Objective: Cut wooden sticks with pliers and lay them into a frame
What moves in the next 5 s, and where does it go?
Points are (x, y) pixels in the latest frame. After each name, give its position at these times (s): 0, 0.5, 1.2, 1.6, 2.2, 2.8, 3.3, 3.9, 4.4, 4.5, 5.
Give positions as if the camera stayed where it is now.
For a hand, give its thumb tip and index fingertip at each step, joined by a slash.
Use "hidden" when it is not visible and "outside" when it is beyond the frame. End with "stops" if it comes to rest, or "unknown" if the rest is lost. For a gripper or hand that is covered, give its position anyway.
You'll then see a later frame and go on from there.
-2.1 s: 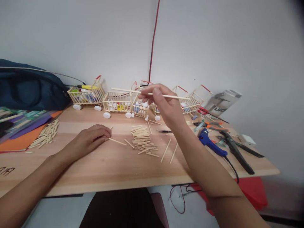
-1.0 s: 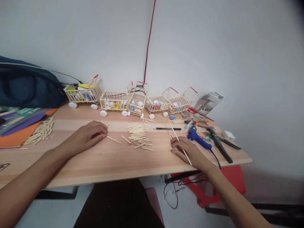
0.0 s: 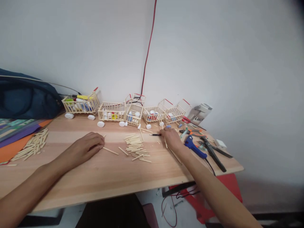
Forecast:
long wooden stick: (165, 137) (137, 144) (134, 143) (127, 148) (118, 161) stops
short wooden stick: (111, 151) (111, 151) (108, 152) (95, 157) stops
left hand: (104, 147)/(103, 149) (103, 145)/(101, 148) (97, 141)/(96, 144) (96, 138)/(99, 142) (98, 138)/(101, 140) (102, 139)/(106, 139) (99, 139)/(110, 138) (99, 140)/(110, 140) stops
right hand: (164, 137)/(161, 136) (132, 142)/(126, 140) (129, 143)/(121, 139) (122, 151)/(114, 147) (120, 154)/(110, 155) (114, 157)/(109, 157) stops

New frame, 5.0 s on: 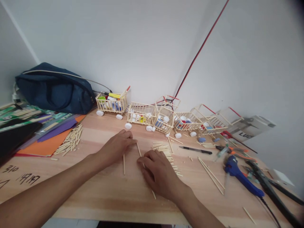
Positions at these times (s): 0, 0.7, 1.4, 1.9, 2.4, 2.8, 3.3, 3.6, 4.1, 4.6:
left hand: (129, 144)/(136, 146) (129, 144)/(135, 147) (129, 144)/(135, 147) (129, 143)/(135, 147) (132, 142)/(136, 144) (134, 143)/(137, 142) (137, 144)/(138, 140) (138, 144)/(139, 140) stops
right hand: (144, 168)/(139, 167) (144, 167)/(138, 166) (145, 169)/(139, 165) (175, 134)/(176, 125) (172, 128)/(168, 126) (167, 129)/(163, 126) (166, 135)/(159, 131) (161, 139)/(155, 133) (157, 142)/(153, 134) (157, 144)/(153, 139)

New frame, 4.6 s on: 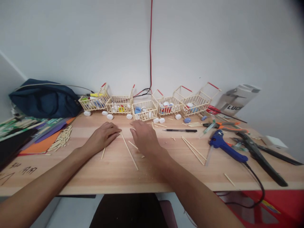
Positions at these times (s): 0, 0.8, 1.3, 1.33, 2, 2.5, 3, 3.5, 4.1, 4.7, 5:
long wooden stick: (130, 151) (128, 150) (130, 150) (130, 150) (131, 151) (130, 151) (131, 151) (131, 151) (130, 149) (130, 153) (124, 155)
right hand: (132, 129)/(130, 126) (121, 156)/(123, 152) (127, 154)/(129, 152) (127, 154)/(129, 152) (128, 154)/(130, 152) (129, 154)/(129, 153) (128, 154)/(129, 153) (128, 154)/(128, 153) (125, 150)/(128, 149) (122, 151)/(128, 154) (109, 170)/(104, 166)

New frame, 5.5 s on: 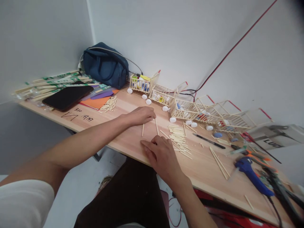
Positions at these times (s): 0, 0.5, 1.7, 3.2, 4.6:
long wooden stick: (159, 138) (159, 138) (167, 140) (192, 143) (192, 143)
medium wooden stick: (218, 164) (218, 164) (218, 164) (217, 158) (191, 137)
very short wooden stick: hidden (150, 118) (154, 119) (158, 120) (159, 120)
left hand: (152, 118)/(155, 120) (140, 113)/(149, 114) (149, 117)/(150, 119) stops
right hand: (146, 147)/(141, 143) (165, 145)/(163, 144) (171, 143)/(172, 149) (225, 163)/(222, 163) (194, 136)/(192, 137)

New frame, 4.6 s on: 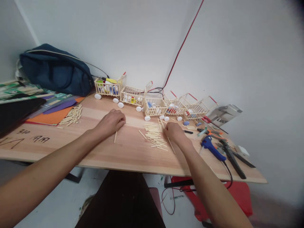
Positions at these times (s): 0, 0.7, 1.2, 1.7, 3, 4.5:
long wooden stick: (168, 137) (165, 161) (164, 175) (165, 170) (156, 179) (165, 136)
medium wooden stick: (166, 131) (165, 158) (165, 169) (164, 167) (155, 185) hidden
left hand: (124, 122)/(124, 124) (153, 132)/(158, 126) (155, 139)/(160, 137) (155, 137)/(151, 139) (144, 183)/(142, 197) (137, 153)/(142, 151)
right hand: (167, 130)/(167, 131) (160, 152)/(164, 156) (157, 156)/(155, 163) (157, 158)/(156, 166) (168, 181)/(171, 191) (152, 152)/(152, 158)

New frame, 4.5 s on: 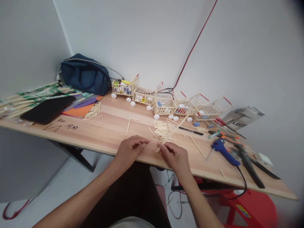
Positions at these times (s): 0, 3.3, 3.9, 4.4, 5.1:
long wooden stick: (173, 133) (153, 130) (140, 129) (133, 126) (128, 128)
black cutting pliers: (251, 163) hidden (139, 144) (117, 142) (108, 141)
left hand: (146, 144)/(150, 144) (150, 138)/(150, 145) (134, 136)/(134, 143) (120, 138)/(122, 141) (112, 142)/(119, 141)

